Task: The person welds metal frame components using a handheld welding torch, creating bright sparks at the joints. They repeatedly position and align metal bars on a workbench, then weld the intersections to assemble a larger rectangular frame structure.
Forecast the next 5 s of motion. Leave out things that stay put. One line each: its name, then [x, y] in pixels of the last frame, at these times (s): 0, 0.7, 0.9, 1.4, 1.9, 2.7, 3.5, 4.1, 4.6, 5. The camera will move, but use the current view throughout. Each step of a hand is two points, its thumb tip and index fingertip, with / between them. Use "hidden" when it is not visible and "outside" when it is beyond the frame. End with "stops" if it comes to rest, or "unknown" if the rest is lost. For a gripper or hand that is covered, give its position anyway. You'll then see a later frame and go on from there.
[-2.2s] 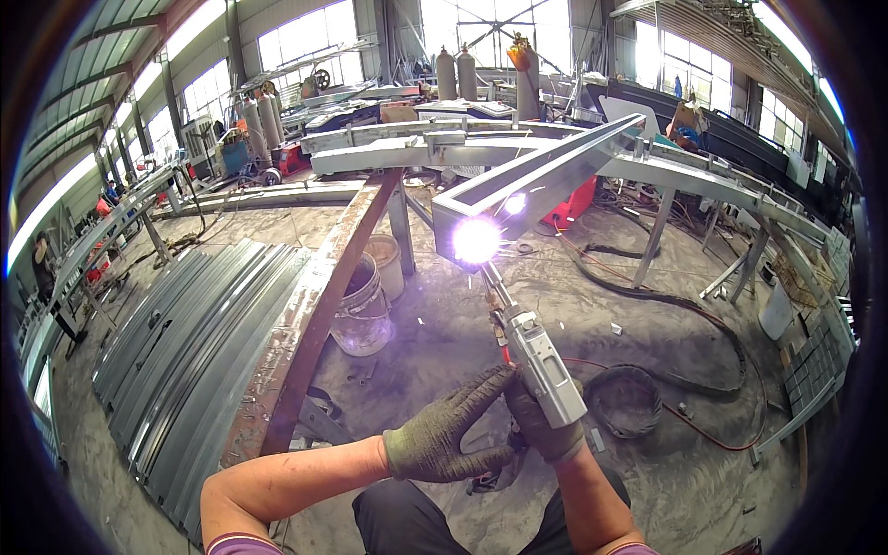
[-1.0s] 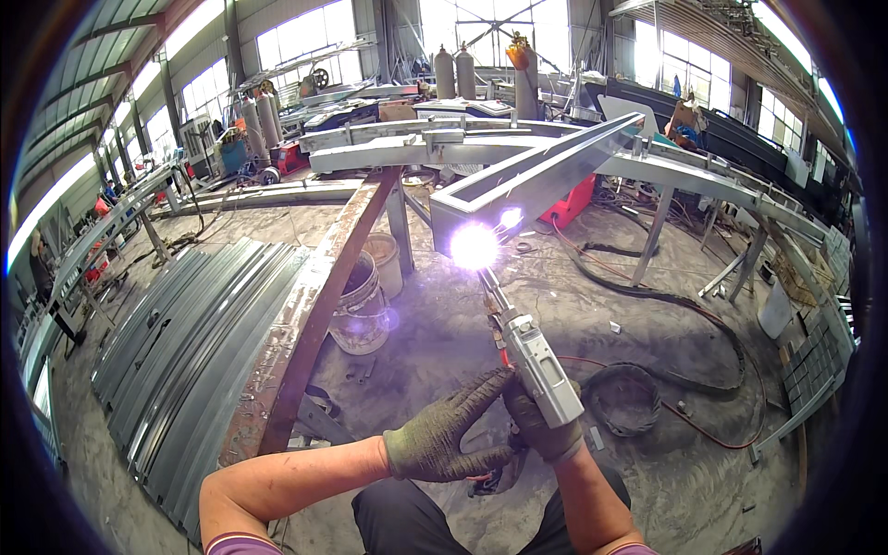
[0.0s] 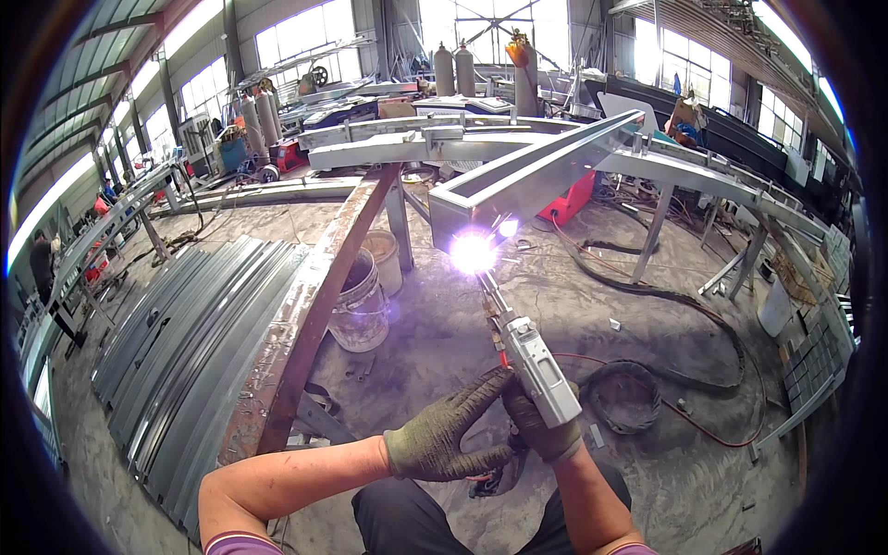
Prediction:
silver handheld welding torch: [534, 362] [534, 364] [533, 366] [532, 368] [528, 382] [566, 430] [547, 433] [563, 439] [578, 435] [577, 438]
long narrow rectangular metal frame: [540, 168] [540, 168] [540, 168] [540, 168] [540, 168] [588, 158] [604, 147] [577, 150] [563, 164] [557, 163]
left hand: [504, 457]/[508, 373] [505, 459]/[508, 375] [504, 460]/[507, 377] [504, 460]/[507, 377] [499, 463]/[507, 389] [532, 179]/[501, 138] [502, 204]/[493, 204] [473, 199]/[465, 200] [515, 220]/[505, 213] [502, 213]/[463, 180]
right hand: [508, 388]/[508, 384] [507, 392]/[508, 386] [506, 392]/[507, 387] [506, 395]/[506, 388] [505, 409]/[507, 398] [540, 451]/[545, 436] [528, 456]/[534, 446] [542, 457]/[548, 446] [557, 453]/[566, 423] [560, 456]/[570, 427]

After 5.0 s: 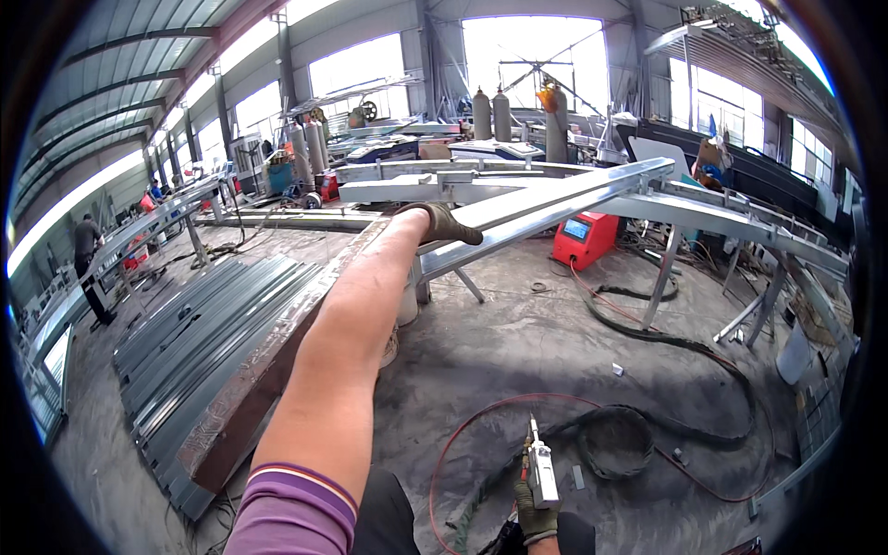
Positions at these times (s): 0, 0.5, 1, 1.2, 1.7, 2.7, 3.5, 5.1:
silver handheld welding torch: [541, 469] [535, 469] [537, 477] [528, 480] [566, 464] [542, 354] [527, 355] [522, 357]
long narrow rectangular metal frame: [541, 204] [550, 192] [565, 206] [569, 201] [572, 209] stops
left hand: [481, 247]/[456, 218] [481, 242]/[459, 195] [501, 237]/[505, 213] [531, 226]/[534, 202] [450, 260]/[442, 223] [471, 421]/[503, 326] [461, 433]/[492, 344] [461, 434]/[490, 351]
right hand: [520, 483]/[536, 457] [510, 484]/[521, 472] [513, 493]/[525, 484] [500, 496]/[511, 487] [536, 480]/[559, 449] [507, 373]/[515, 373] [495, 369]/[495, 365] [490, 370]/[495, 367]

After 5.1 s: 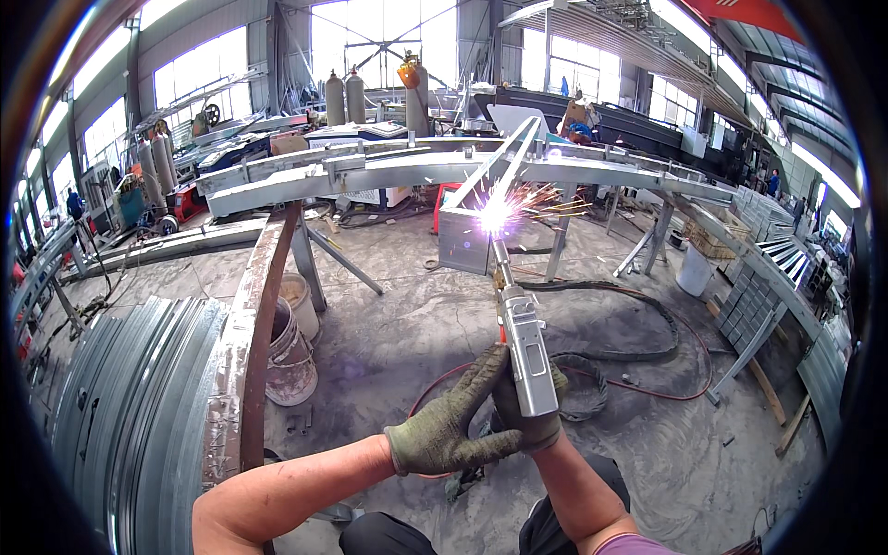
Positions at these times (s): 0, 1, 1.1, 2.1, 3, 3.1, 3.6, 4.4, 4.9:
silver handheld welding torch: [524, 345] [530, 352] [530, 352] [462, 374] [339, 408] [339, 407] [343, 410] [546, 346] [538, 341]
left hand: [512, 446]/[498, 352] [513, 451]/[509, 357] [514, 451]/[510, 356] [552, 504]/[582, 458] [551, 470]/[558, 448] [551, 470]/[560, 446] [550, 472]/[562, 444] [520, 441]/[507, 362] [515, 452]/[499, 365]
right hand: [494, 370]/[499, 366] [497, 380]/[496, 365] [499, 379]/[497, 365] [448, 424]/[443, 415] [339, 446]/[336, 434] [339, 445]/[337, 434] [343, 450]/[340, 439] [509, 383]/[504, 371] [505, 370]/[507, 364]

